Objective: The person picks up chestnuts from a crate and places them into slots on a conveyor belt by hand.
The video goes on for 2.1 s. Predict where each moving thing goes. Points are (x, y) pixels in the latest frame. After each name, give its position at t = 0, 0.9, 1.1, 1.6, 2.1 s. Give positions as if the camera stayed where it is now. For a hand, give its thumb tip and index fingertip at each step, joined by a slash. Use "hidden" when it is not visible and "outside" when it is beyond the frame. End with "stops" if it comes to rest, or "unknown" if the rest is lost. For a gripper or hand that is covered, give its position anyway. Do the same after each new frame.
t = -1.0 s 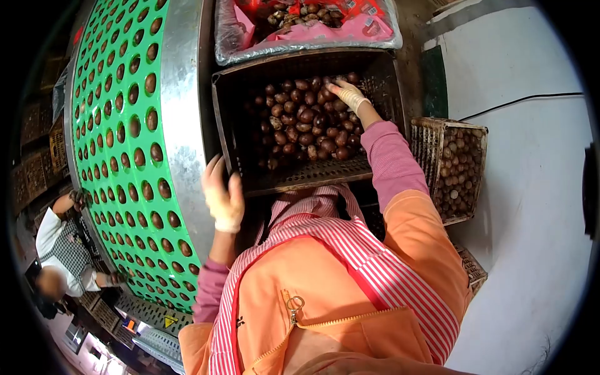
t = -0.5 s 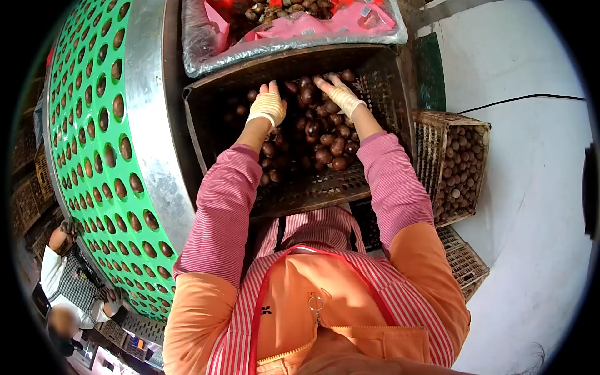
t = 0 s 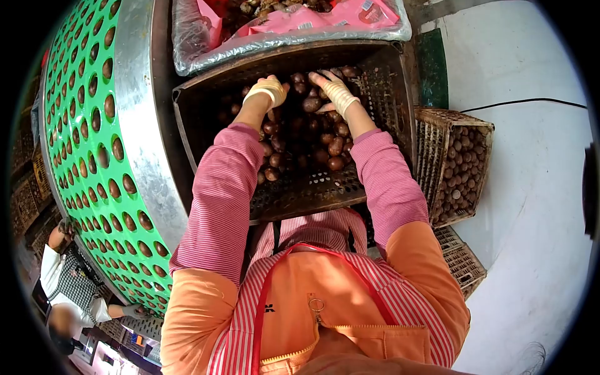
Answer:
handful of brown chestnuts: (300, 91) (296, 99) (287, 111) (280, 205) (196, 316)
left hand: (287, 86)/(272, 83) (276, 77)/(283, 79) (281, 88)/(270, 85) (277, 182)/(266, 152) (196, 302)/(173, 277)
right hand: (309, 75)/(320, 72) (296, 73)/(292, 78) (287, 85)/(285, 91) (276, 160)/(269, 170) (179, 296)/(181, 282)

